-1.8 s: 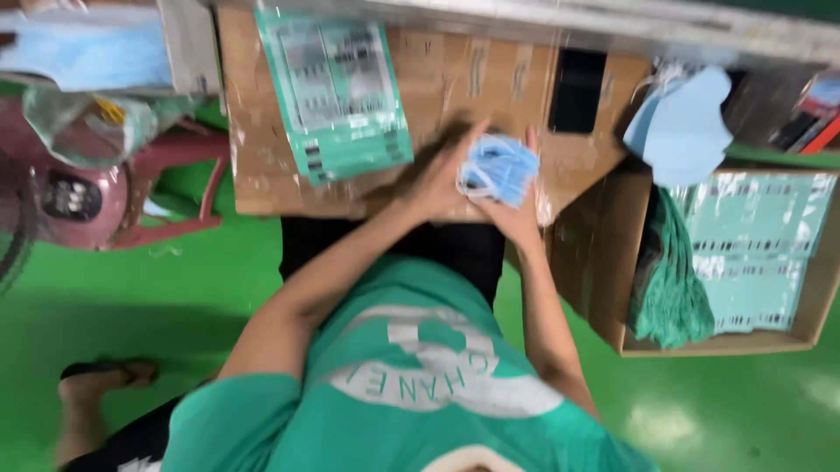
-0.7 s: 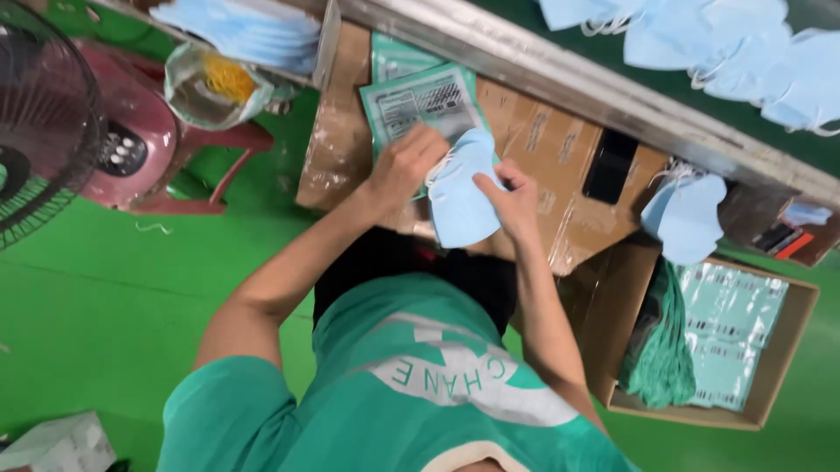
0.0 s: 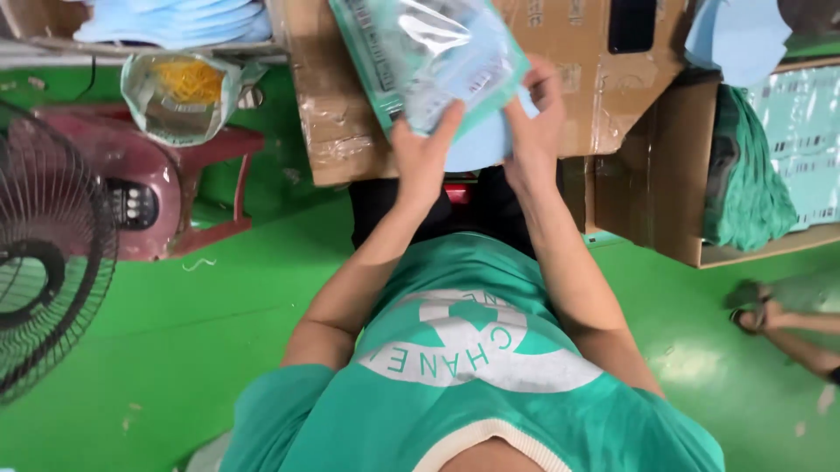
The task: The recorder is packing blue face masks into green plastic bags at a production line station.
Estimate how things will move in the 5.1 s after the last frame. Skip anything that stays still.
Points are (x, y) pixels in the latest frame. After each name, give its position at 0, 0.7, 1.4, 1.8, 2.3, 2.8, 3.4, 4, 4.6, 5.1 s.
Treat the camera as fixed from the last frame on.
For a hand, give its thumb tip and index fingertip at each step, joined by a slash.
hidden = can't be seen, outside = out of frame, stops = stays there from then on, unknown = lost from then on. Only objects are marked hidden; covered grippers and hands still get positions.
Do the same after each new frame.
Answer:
stack of blue face masks: (470, 111) (530, 83) (510, 163) (521, 179) hidden hidden hidden hidden hidden hidden
green plastic bag: (430, 55) (530, 87) (493, 144) (509, 166) outside hidden hidden hidden hidden hidden
stack of blue face masks: hidden hidden hidden hidden outside outside (613, 3) (497, 66) (395, 83) (393, 76)
green plastic bag: (336, 23) (336, 23) (336, 23) (336, 23) (336, 23) (336, 23) (336, 23) (336, 23) (311, 14) (343, 16)
left hand: (453, 105)/(445, 87) (530, 171)/(535, 156) (437, 108)/(437, 102) (500, 136)/(505, 126) (509, 61)/(519, 11) outside (542, 27)/outside (494, 104)/(460, 6) (342, 81)/(345, 69) (373, 58)/(362, 54)
right hand: (501, 87)/(525, 57) (560, 130)/(565, 115) (591, 92)/(585, 88) (549, 121)/(548, 114) outside outside (626, 78)/(690, 19) (477, 108)/(529, 30) (431, 65)/(432, 39) (405, 72)/(419, 60)

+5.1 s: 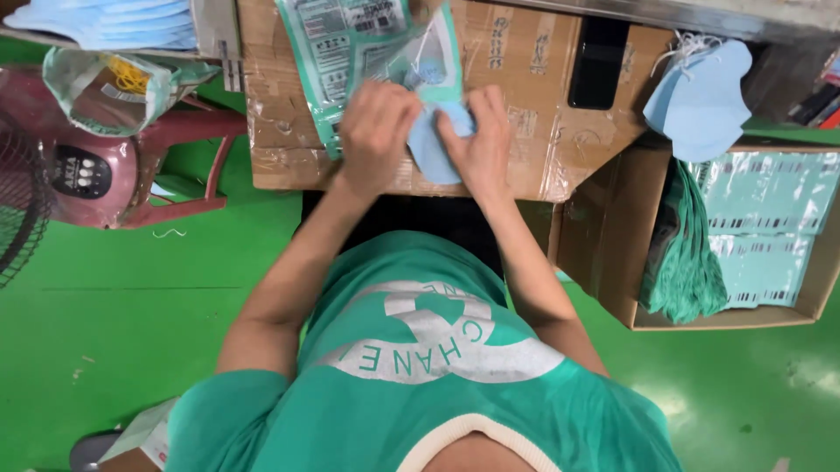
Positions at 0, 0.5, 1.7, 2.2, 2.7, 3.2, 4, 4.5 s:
stack of blue face masks: (436, 128) (463, 128) (494, 161) (496, 181) hidden hidden hidden hidden
green plastic bag: (387, 63) (413, 63) (471, 155) (472, 171) hidden hidden hidden hidden
stack of blue face masks: hidden hidden hidden hidden hidden hidden (519, 94) (522, 114)
left hand: (418, 110)/(410, 107) (435, 121)/(426, 104) (440, 111)/(439, 105) (478, 128)/(474, 122) (446, 74)/(450, 48) (559, 114)/(571, 47) (497, 128)/(494, 50) (494, 131)/(494, 58)
right hand: (439, 120)/(453, 112) (469, 100)/(496, 75) (561, 113)/(559, 113) (523, 130)/(525, 124) outside unknown

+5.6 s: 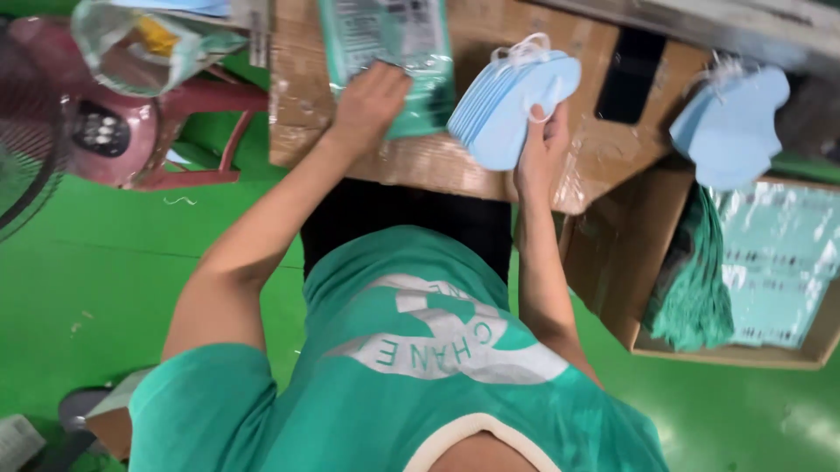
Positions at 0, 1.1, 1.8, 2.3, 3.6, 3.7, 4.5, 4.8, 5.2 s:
stack of blue face masks: (512, 105) (457, 135) (471, 51) (491, 143) hidden hidden hidden hidden hidden
green plastic bag: (387, 50) (415, 30) (480, 38) (614, 93) hidden hidden hidden hidden hidden
stack of blue face masks: hidden hidden hidden hidden hidden hidden (544, 107) (557, 99) (464, 89)
left hand: (400, 101)/(407, 84) (432, 100)/(425, 80) (489, 170)/(498, 176) (461, 95)/(460, 87) (539, 95)/(549, 87) (556, 74)/(568, 37) (527, 134)/(523, 58) (494, 108)/(502, 71) (426, 75)/(441, 57)
right hand: (539, 111)/(545, 89) (484, 102)/(512, 75) (502, 107)/(501, 102) (571, 118)/(585, 106) unknown

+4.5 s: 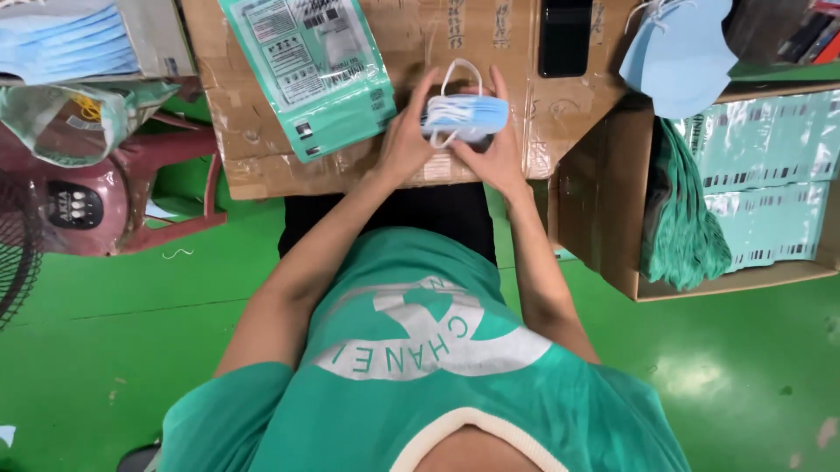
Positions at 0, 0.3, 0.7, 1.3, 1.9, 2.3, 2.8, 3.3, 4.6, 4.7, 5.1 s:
stack of blue face masks: (466, 115) (481, 100) (383, 115) (394, 132) (412, 125) (422, 60) (422, 121) (452, 166) hidden hidden hidden
green plastic bag: (308, 66) (308, 66) (296, 47) (293, 67) (362, 70) (404, 69) (443, 122) (465, 157) hidden hidden hidden
stack of blue face masks: hidden hidden hidden hidden hidden hidden hidden hidden outside (533, 8) (474, 109)
left hand: (458, 144)/(433, 71) (413, 132)/(406, 97) (343, 109)/(352, 89) (355, 101)/(351, 92) (389, 128)/(372, 107) (425, 138)/(414, 117) (435, 123)/(435, 101) (414, 118)/(412, 112) (485, 98)/(476, 31) (494, 97)/(488, 20) (460, 139)/(447, 72)
right hand: (450, 149)/(498, 79) (497, 102)/(502, 81) (404, 97)/(399, 84) (404, 115)/(405, 111) (420, 106)/(441, 85) (441, 122)/(430, 120) (468, 128)/(475, 105) (517, 103)/(514, 103) outside (540, 15)/outside (471, 135)/(514, 71)

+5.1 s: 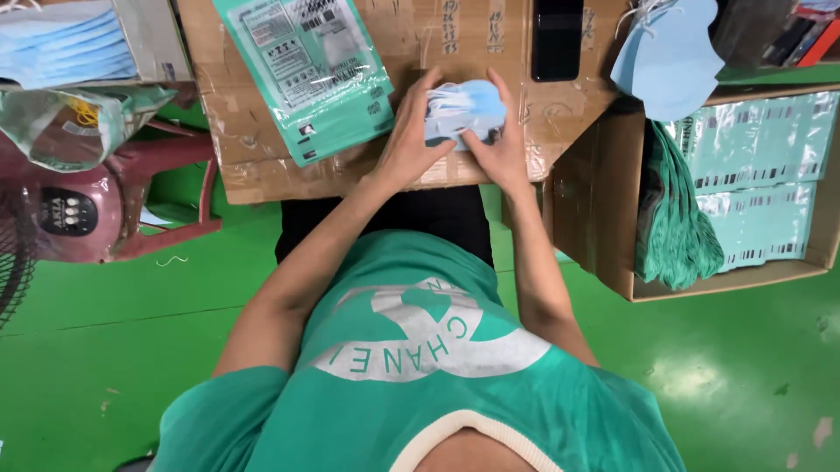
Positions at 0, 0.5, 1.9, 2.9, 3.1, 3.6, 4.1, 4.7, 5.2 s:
stack of blue face masks: (465, 111) (462, 99) (403, 121) (429, 155) (448, 167) (446, 185) hidden hidden hidden
green plastic bag: (306, 68) (306, 68) (351, 71) (483, 137) (482, 152) (461, 172) hidden hidden hidden
single blue face mask: hidden hidden hidden hidden hidden hidden hidden (742, 107) (664, 163)
single blue face mask: hidden hidden hidden hidden hidden hidden hidden (765, 102) (692, 145)
left hand: (452, 141)/(436, 76) (400, 133)/(394, 99) (375, 129)/(351, 109) (384, 119)/(383, 111) (386, 124)/(385, 115) (421, 145)/(416, 143) (414, 128)/(410, 91) (432, 146)/(439, 124) (548, 217)/(560, 155)
right hand: (463, 137)/(502, 73) (477, 111)/(482, 90) (403, 105)/(429, 69) (483, 120)/(502, 106) (494, 119)/(496, 110) (478, 140)/(483, 138) unknown

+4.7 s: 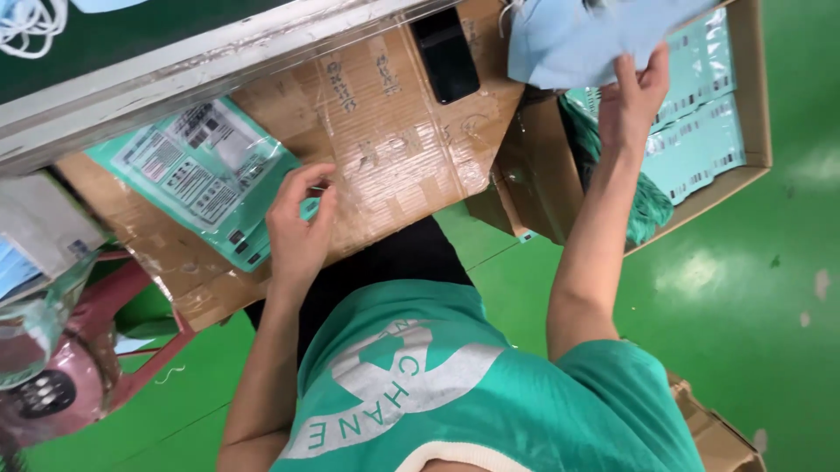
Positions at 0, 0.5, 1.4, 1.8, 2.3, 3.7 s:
single blue face mask: (617, 37) (566, 116) (416, 137) (408, 141) (398, 148) (398, 148)
single blue face mask: (637, 24) (585, 90) (565, 118) (494, 119) outside outside
left hand: (333, 190)/(330, 169) (461, 218)/(446, 158) (389, 178)/(383, 145) (476, 138)/(468, 97) outside outside
right hand: (613, 52)/(628, 37) (568, 114)/(559, 103) (533, 133)/(534, 153) (487, 98)/(470, 106) outside outside

